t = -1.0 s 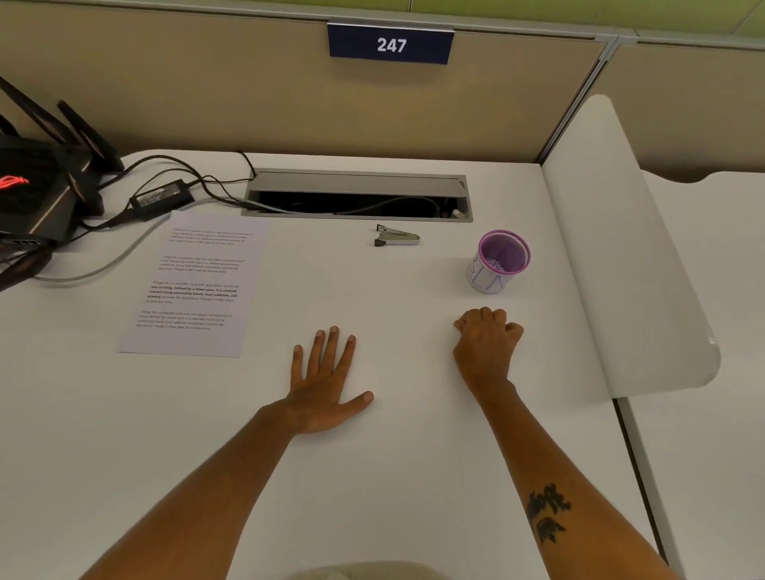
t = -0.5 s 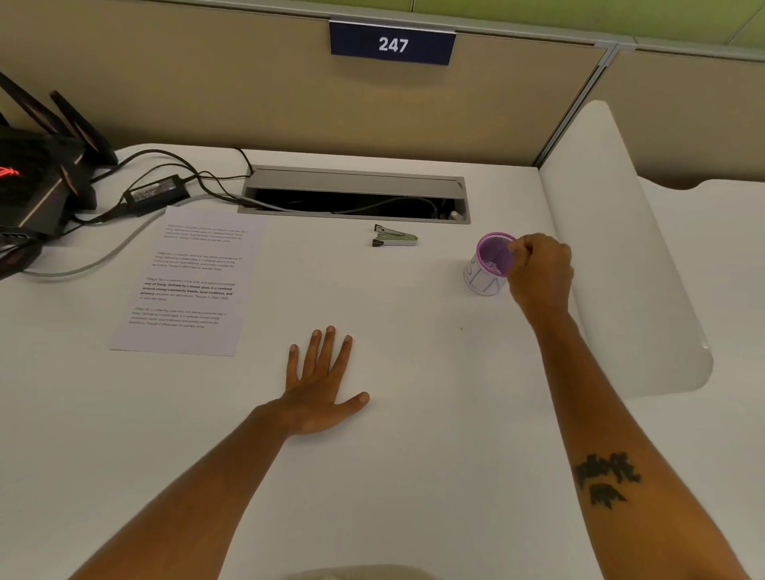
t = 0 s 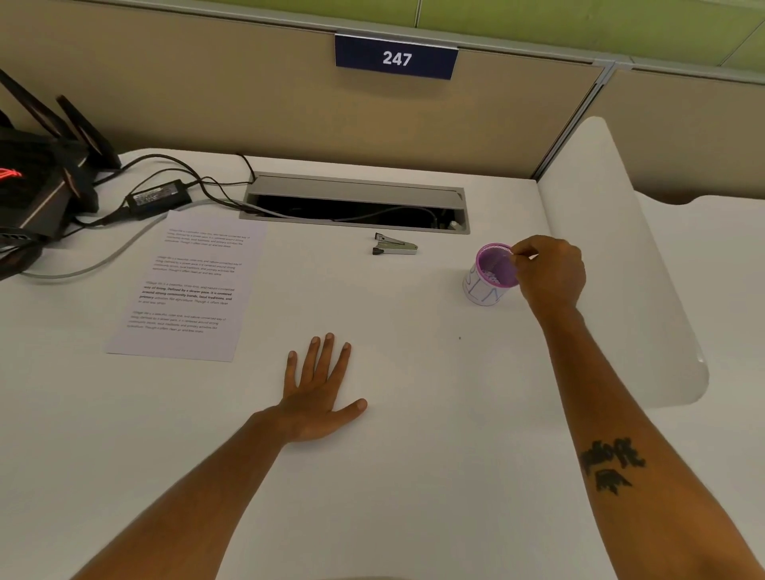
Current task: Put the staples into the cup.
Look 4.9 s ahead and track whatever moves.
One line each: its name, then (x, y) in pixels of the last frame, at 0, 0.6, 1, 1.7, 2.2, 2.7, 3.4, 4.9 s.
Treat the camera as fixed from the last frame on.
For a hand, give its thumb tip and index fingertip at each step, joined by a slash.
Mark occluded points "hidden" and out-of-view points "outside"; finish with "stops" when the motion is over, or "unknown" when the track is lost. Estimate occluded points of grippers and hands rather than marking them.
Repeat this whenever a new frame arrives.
small metal staple: hidden hidden hidden (456, 341) (498, 284) (515, 251) hidden hidden
right hand: (525, 254)/(517, 252) (483, 337)/(480, 331) (464, 342)/(465, 338) (473, 355)/(463, 347) (515, 300)/(505, 299) (524, 252)/(520, 251) (484, 353)/(470, 342) (464, 349)/(462, 344)

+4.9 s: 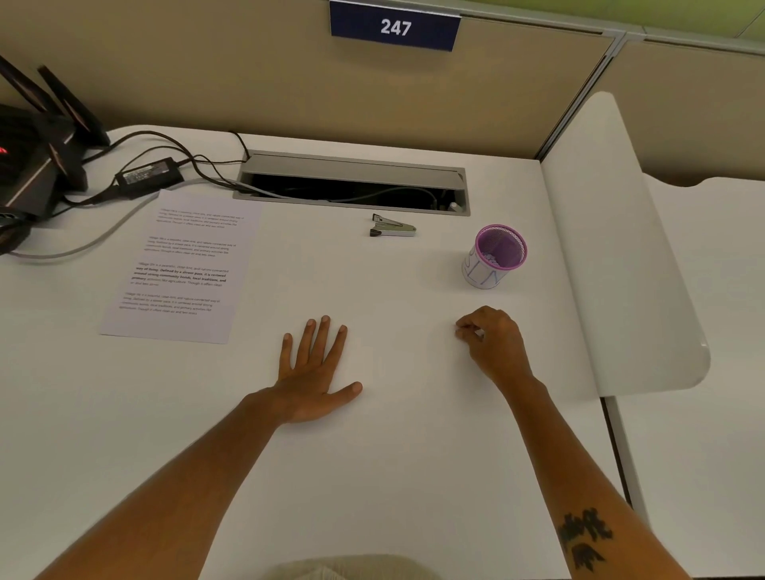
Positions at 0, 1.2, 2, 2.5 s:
small metal staple: (457, 331) hidden (509, 235) (505, 236)
right hand: (462, 332)/(460, 327) (485, 345)/(473, 337) (518, 242)/(516, 237) (512, 237)/(519, 234)

